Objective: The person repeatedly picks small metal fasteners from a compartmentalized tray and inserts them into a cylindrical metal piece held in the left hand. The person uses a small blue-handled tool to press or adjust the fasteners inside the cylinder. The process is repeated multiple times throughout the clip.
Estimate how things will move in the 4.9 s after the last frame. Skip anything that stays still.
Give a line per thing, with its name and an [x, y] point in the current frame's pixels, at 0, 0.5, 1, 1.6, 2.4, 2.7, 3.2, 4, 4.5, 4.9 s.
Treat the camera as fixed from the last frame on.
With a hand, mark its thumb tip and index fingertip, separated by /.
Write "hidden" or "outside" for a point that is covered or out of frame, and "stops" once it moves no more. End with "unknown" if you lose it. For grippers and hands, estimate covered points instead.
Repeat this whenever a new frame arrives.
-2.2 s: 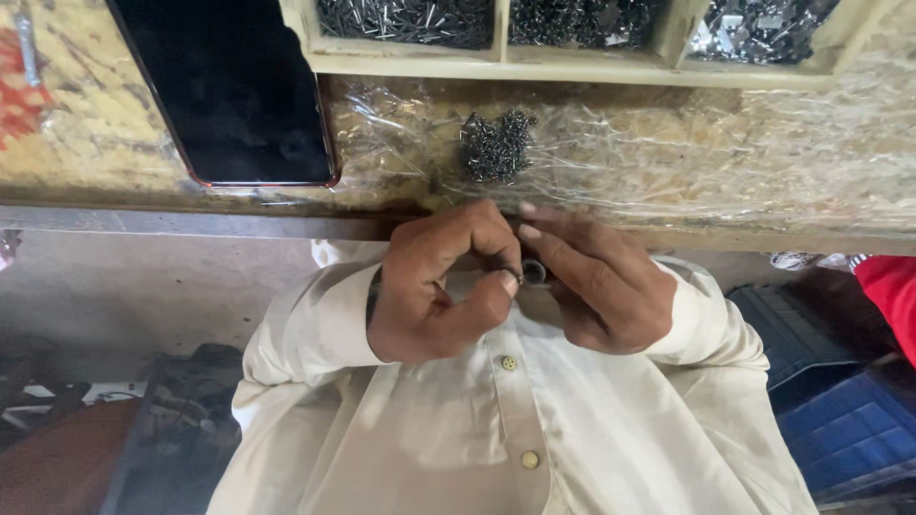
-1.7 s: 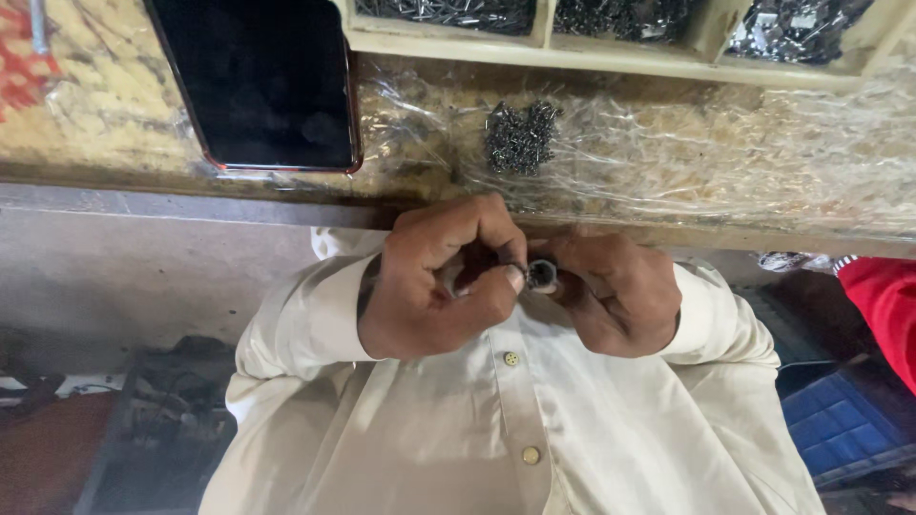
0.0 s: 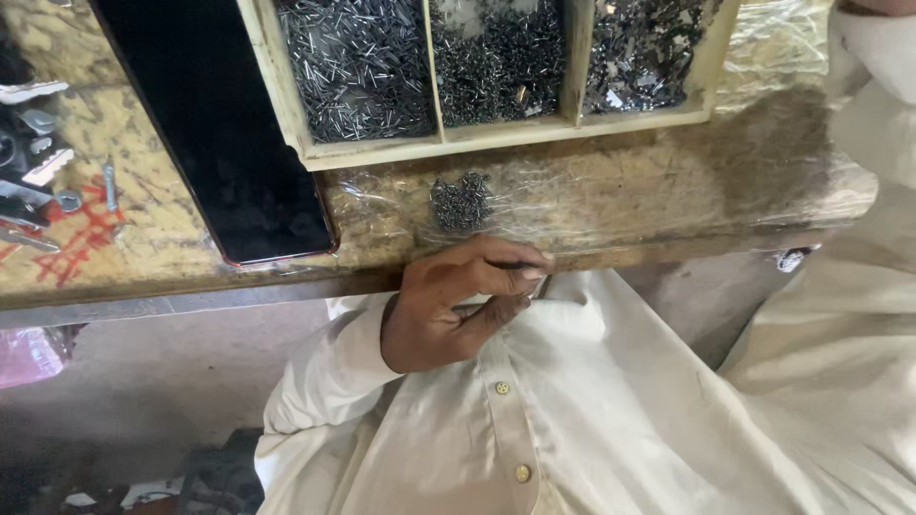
grey lock cylinder housing: hidden hidden hidden hidden hidden hidden [466, 316] [486, 294] [489, 279] hidden
blue-capped lock plug: hidden hidden [683, 48] [545, 262] [505, 281] [497, 296] [484, 320] [501, 294] [504, 279] [497, 279]
black-headed key with ring: hidden hidden hidden hidden hidden hidden hidden [741, 143] [664, 231] [613, 257]
left hand: [525, 298]/[523, 287] [517, 297]/[521, 291] [516, 293]/[516, 285] [498, 274]/[491, 270] [484, 284]/[479, 268] [530, 334]/[523, 305] [492, 327]/[497, 301] [505, 302]/[505, 275] [505, 285]/[505, 257] [490, 277]/[492, 256]

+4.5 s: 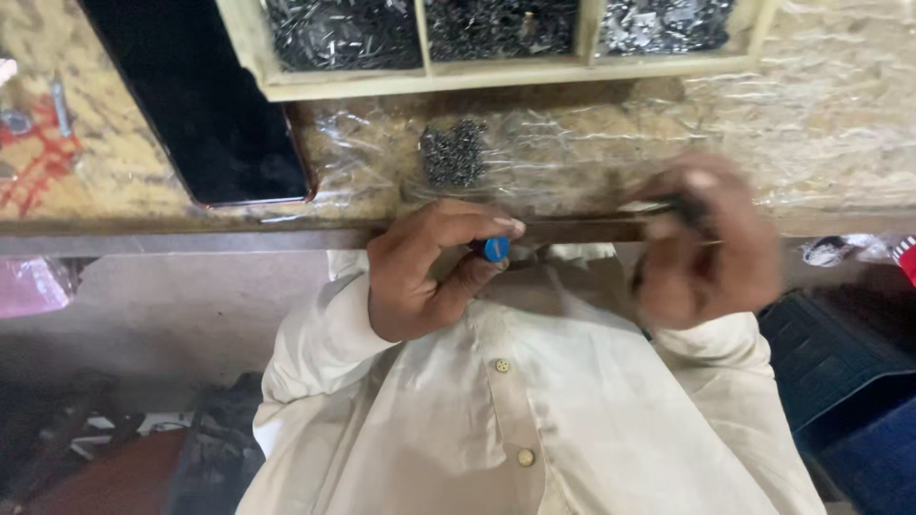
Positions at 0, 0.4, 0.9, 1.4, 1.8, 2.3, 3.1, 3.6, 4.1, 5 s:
black-headed key with ring: [678, 207] [618, 232] [554, 258] [600, 232] [682, 165] [833, 40] stops
small metal lock plate: hidden hidden hidden hidden hidden [576, 286] [469, 313] [439, 316] [479, 283] [514, 272]
left hand: [496, 255]/[498, 225] [482, 246]/[484, 222] [488, 255]/[486, 221] [499, 280]/[481, 210] [507, 285]/[493, 219] [501, 294]/[508, 259] [456, 316]/[440, 309] [447, 323]/[445, 302] [480, 283]/[487, 270] [502, 275]/[501, 267]
right hand: [677, 200]/[702, 165] [550, 269]/[574, 227] [571, 267]/[566, 236] [619, 235]/[632, 197] [690, 30]/[664, 6] [563, 294]/[589, 294] [496, 268]/[490, 210] [635, 197]/[644, 187] [593, 216]/[590, 198] [580, 269]/[574, 263]

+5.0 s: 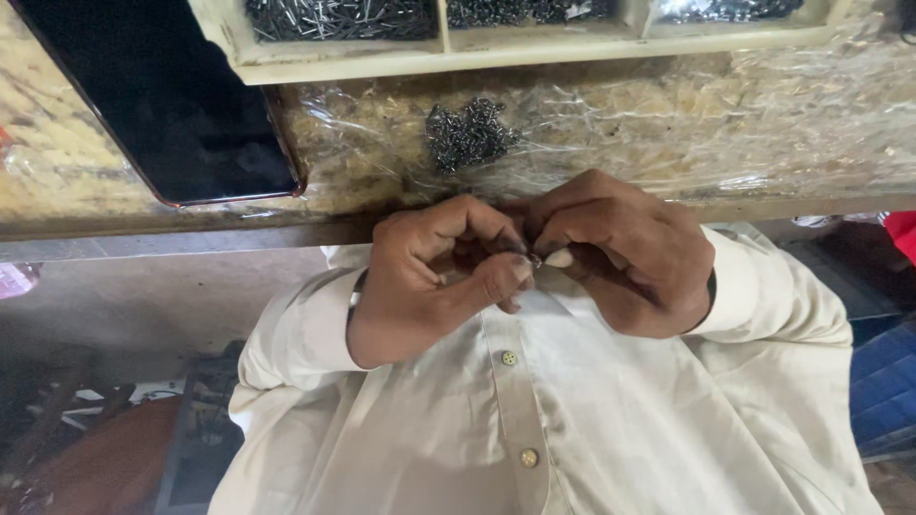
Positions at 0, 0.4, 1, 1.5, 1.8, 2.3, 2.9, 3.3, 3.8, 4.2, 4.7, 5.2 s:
grey lock cylinder housing: hidden hidden hidden hidden hidden hidden hidden hidden outside [540, 242] [539, 273] [515, 289]
small metal lock plate: [530, 260] hidden hidden hidden hidden [490, 229] [515, 248] [518, 262] [500, 232] [506, 273] [521, 273] hidden
left hand: [517, 266]/[513, 254] [488, 269]/[485, 253] [505, 249]/[502, 232] [497, 242]/[498, 230] [492, 229]/[490, 213] [477, 239]/[477, 227] [507, 250]/[504, 234] [501, 259]/[505, 246] [487, 240]/[490, 225] [485, 272]/[496, 267] [500, 278]/[494, 270] [490, 291]/[475, 284]
right hand: [593, 250]/[590, 246] [539, 222]/[531, 178] [472, 13]/outside outside outside [552, 260]/[575, 248] [539, 262]/[560, 238] [533, 253]/[546, 228] outside [564, 255]/[566, 219] [548, 282]/[536, 240] [545, 277]/[534, 247]

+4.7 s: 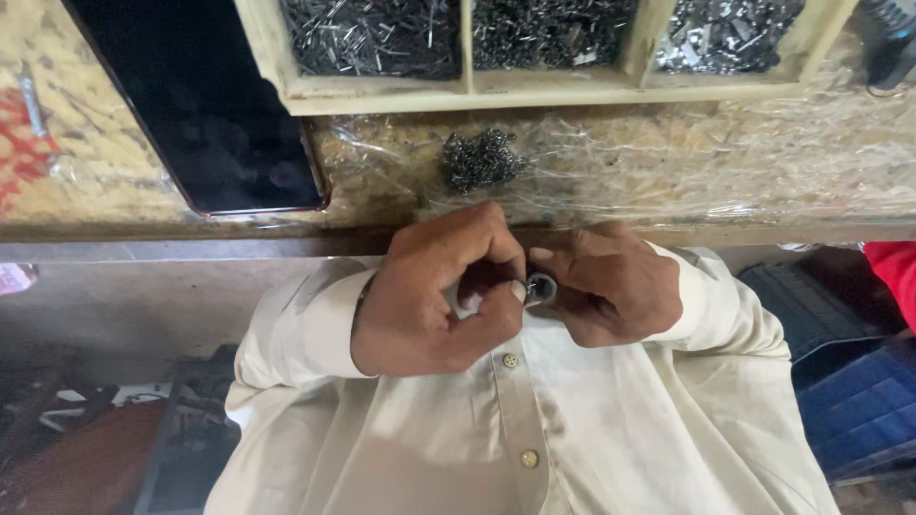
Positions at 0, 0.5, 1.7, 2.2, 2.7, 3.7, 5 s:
grey lock cylinder housing: [540, 288] [519, 302] hidden hidden hidden [516, 265] hidden
blue-capped lock plug: hidden hidden hidden [603, 203] [533, 255] [527, 269] hidden
left hand: [505, 292]/[500, 284] [496, 303]/[482, 296] [522, 294]/[524, 286] [504, 267]/[511, 251] [490, 252]/[498, 240] [501, 265]/[483, 183] [535, 316]/[556, 263]

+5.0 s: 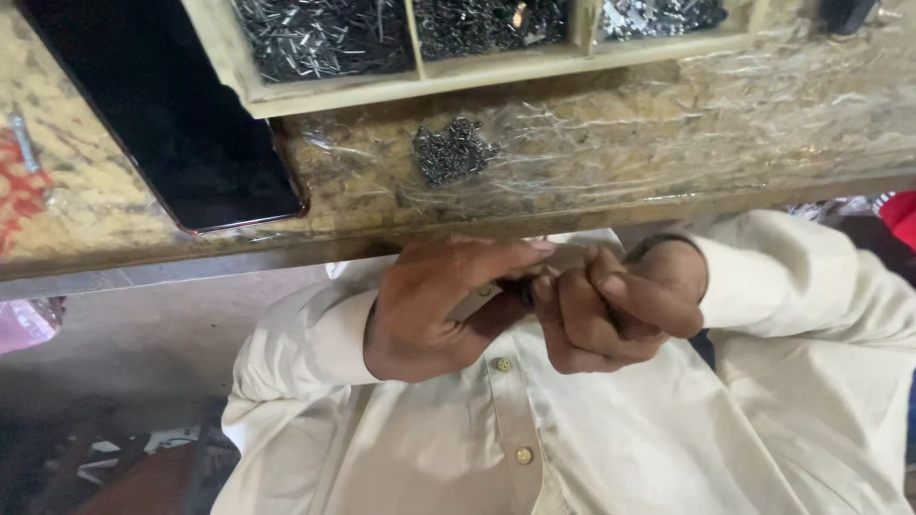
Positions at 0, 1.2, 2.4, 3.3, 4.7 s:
grey lock cylinder housing: hidden [478, 241] [507, 137] hidden hidden
blue-capped lock plug: hidden [496, 243] [515, 165] hidden hidden
black-headed key with ring: hidden hidden [533, 215] outside hidden
left hand: [530, 304]/[538, 243] [499, 249]/[494, 220] [508, 294]/[432, 187] [510, 289]/[476, 200] [505, 310]/[503, 297]
right hand: [545, 299]/[567, 284] [883, 125]/[895, 88] [552, 239]/[545, 179] [714, 54]/[714, 29] [573, 202]/[569, 161]

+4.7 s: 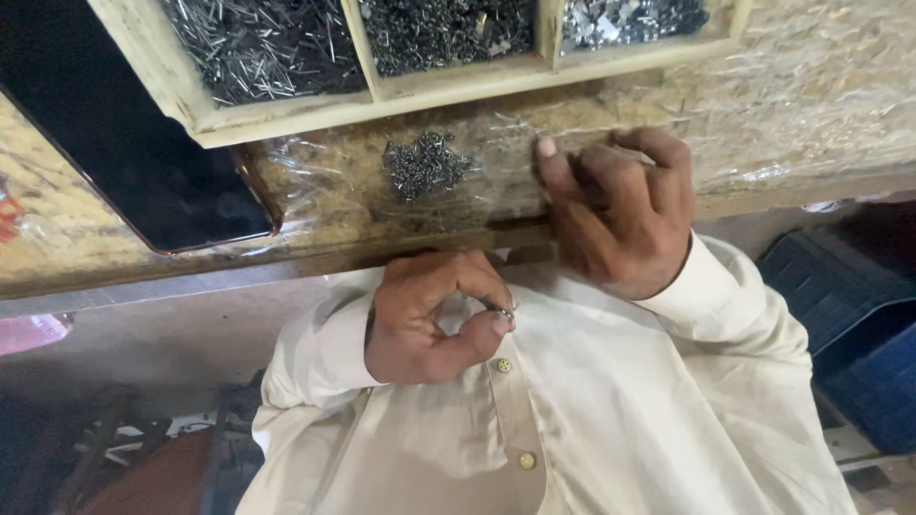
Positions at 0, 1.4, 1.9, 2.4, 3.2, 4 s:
small metal lock plate: [505, 315] [449, 301] [459, 312] [451, 282] [505, 280] hidden
left hand: [492, 320]/[489, 307] [456, 299]/[463, 292] [456, 306]/[462, 297] [456, 288]/[465, 279] [487, 285]/[486, 272] [460, 251]/[451, 235]
right hand: [564, 205]/[556, 164] [578, 184]/[576, 152] [568, 150]/[572, 139] [564, 238]/[551, 225] [523, 261]/[523, 250] [432, 32]/[410, 31]

